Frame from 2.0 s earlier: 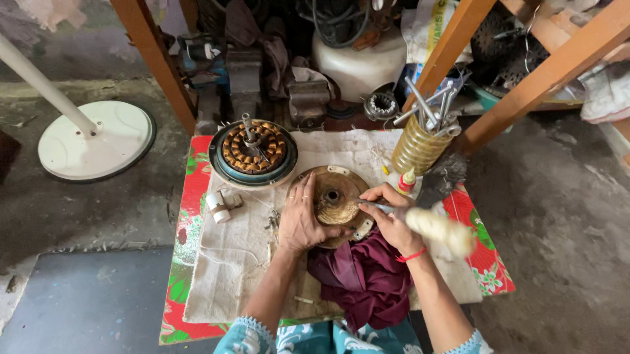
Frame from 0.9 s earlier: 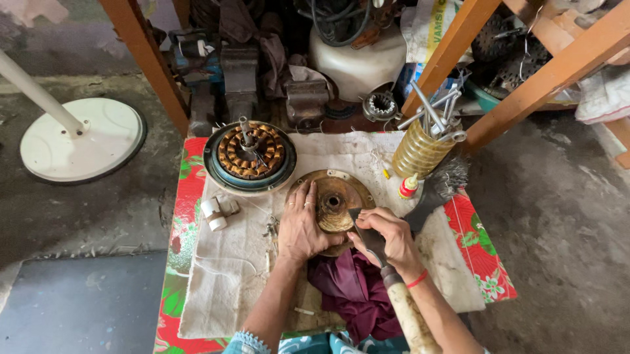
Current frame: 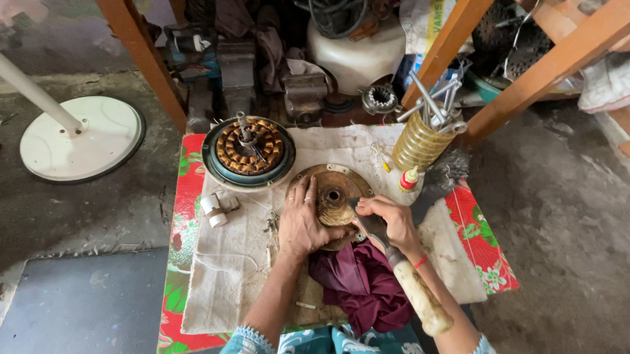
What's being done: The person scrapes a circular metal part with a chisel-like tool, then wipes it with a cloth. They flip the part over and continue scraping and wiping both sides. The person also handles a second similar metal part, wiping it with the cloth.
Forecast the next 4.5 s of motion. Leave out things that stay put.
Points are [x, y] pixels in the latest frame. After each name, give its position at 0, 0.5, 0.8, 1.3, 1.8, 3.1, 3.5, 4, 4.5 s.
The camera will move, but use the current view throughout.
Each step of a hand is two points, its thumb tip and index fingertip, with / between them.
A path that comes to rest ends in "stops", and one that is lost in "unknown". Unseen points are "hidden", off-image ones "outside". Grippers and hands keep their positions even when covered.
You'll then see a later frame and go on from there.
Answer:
chisel with cream handle: [402, 267] [401, 255] [404, 273] [397, 270] [390, 265] [440, 207] [446, 217] [433, 220] [424, 197]
right hand: [356, 219]/[361, 209] [356, 217]/[361, 204] [361, 222]/[364, 212] [359, 221]/[365, 210] [362, 220]/[365, 208] [374, 198]/[378, 195] [371, 205]/[383, 201] [380, 200]/[387, 199] [396, 186]/[408, 187]

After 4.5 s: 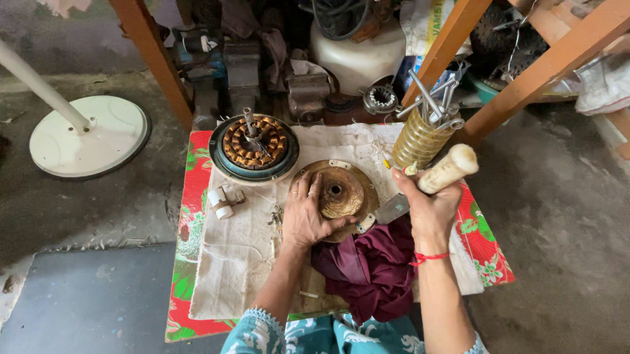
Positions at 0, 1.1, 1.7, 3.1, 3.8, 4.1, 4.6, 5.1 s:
chisel with cream handle: [424, 185] [422, 256] [405, 280] [396, 280] [406, 274] [404, 254] [409, 264] [413, 275]
left hand: [352, 220]/[315, 172] [362, 227]/[311, 179] [362, 220]/[312, 178] [378, 249]/[390, 224] [389, 248]/[388, 220] [388, 241]/[388, 213] [395, 241]/[392, 215] [396, 249]/[393, 222]
right hand: [397, 175]/[409, 176] [405, 256]/[407, 246] [391, 276]/[395, 263] [384, 273]/[389, 257] [393, 265]/[396, 253] [391, 243]/[396, 233] [396, 256]/[401, 244] [400, 266]/[405, 255]

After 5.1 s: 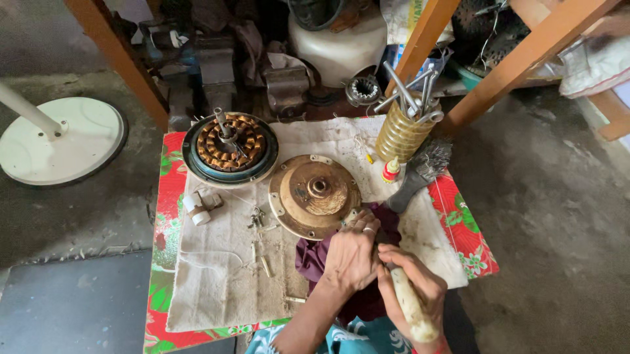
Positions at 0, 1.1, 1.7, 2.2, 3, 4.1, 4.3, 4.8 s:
chisel with cream handle: [397, 274] [391, 249] [400, 270] [396, 278] [391, 264] [383, 279] [382, 265] [381, 286]
left hand: [380, 246]/[376, 218] [373, 230]/[368, 209] [378, 240]/[371, 210] [376, 241]/[370, 218] [375, 233]/[369, 207] [365, 233]/[369, 213] [365, 227]/[367, 207] [366, 235]/[367, 216]
right hand: [383, 266]/[388, 255] [378, 242]/[380, 228] [386, 262]/[388, 249] [382, 271]/[385, 258] [376, 257]/[379, 241] [369, 273]/[372, 256] [369, 259]/[371, 243] [366, 278]/[370, 262]

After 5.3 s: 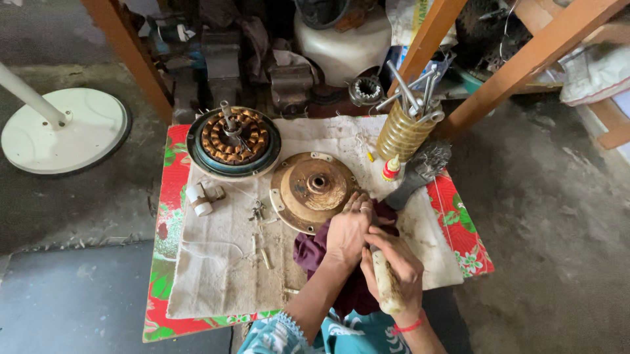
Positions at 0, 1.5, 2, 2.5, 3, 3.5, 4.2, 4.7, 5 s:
chisel with cream handle: [378, 257] [389, 261] [388, 242] [389, 241] [389, 246] [386, 271] [371, 285] [377, 271] [377, 276]
left hand: [364, 218]/[365, 204] [366, 219]/[367, 203] [366, 221]/[364, 208] [365, 211]/[365, 197] [364, 213]/[365, 200] [362, 229]/[363, 211] [362, 243]/[365, 219] [363, 231]/[363, 213] [363, 233]/[365, 214]
right hand: [366, 253]/[370, 236] [376, 254]/[379, 237] [373, 235]/[377, 219] [374, 235]/[379, 220] [375, 238]/[380, 225] [372, 264]/[377, 249] [361, 281]/[365, 267] [365, 266]/[369, 249] [365, 272]/[370, 253]

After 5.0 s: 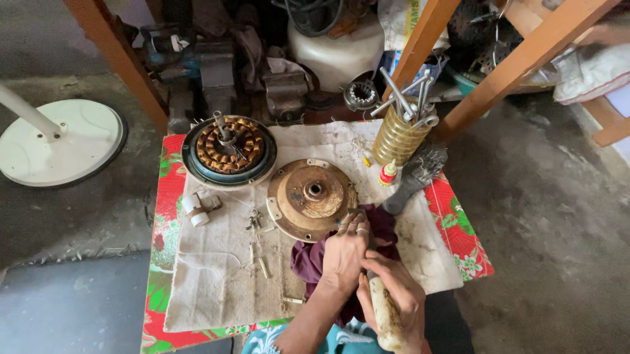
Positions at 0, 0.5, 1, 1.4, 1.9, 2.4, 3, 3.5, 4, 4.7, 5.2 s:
rusty round metal fan motor cover: [312, 199] [312, 199] [311, 197] [313, 195] [314, 197] [347, 184] [324, 212] [328, 210] [328, 201] [329, 199] [334, 192]
chisel with cream handle: [375, 281] [380, 268] [378, 230] [381, 225] [392, 222] [394, 235] [398, 229] stops
left hand: [361, 236]/[363, 217] [359, 239]/[361, 207] [311, 178]/[280, 160] [349, 213]/[277, 180] [312, 186]/[263, 181] [351, 170]/[342, 161] [302, 169]/[298, 173] [363, 231]/[328, 175] [355, 226]/[315, 158] [359, 223]/[321, 161] [314, 200]/[311, 194]
right hand: [363, 277]/[367, 258] [367, 261]/[372, 248] [365, 225]/[371, 211] [362, 215]/[376, 198] [374, 207]/[381, 194] [375, 213]/[380, 203] [379, 214]/[386, 203] [379, 216]/[387, 202] [378, 218]/[384, 202] [381, 215]/[388, 201] [383, 213]/[388, 200]

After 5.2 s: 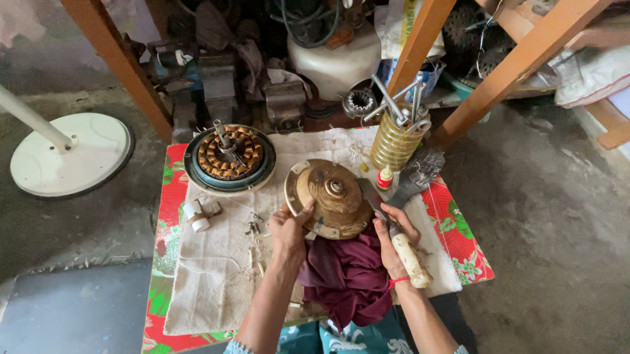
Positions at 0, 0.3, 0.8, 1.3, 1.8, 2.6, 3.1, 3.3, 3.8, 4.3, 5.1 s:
rusty round metal fan motor cover: [330, 199] [319, 188] stops
chisel with cream handle: [396, 233] [395, 233] [380, 260] [357, 260] [354, 252] [352, 255] [352, 247] [349, 261] [353, 258] stops
left hand: [311, 206]/[308, 200] [302, 195]/[300, 194] [361, 228]/[348, 195] [343, 218]/[345, 203] [340, 209]/[344, 193] [338, 211]/[343, 200] [340, 206]/[343, 191] [338, 214]/[344, 201] [336, 213]/[342, 206] [337, 206]/[340, 202] [338, 211]/[343, 202]
right hand: [377, 218]/[382, 205] [376, 220]/[382, 206] [352, 249]/[364, 226] [340, 237]/[346, 226] [339, 230]/[344, 220] [339, 233]/[345, 223] [339, 224]/[346, 214] [338, 237]/[344, 228] [339, 237]/[347, 227] [339, 233]/[346, 223] [341, 237]/[349, 227]

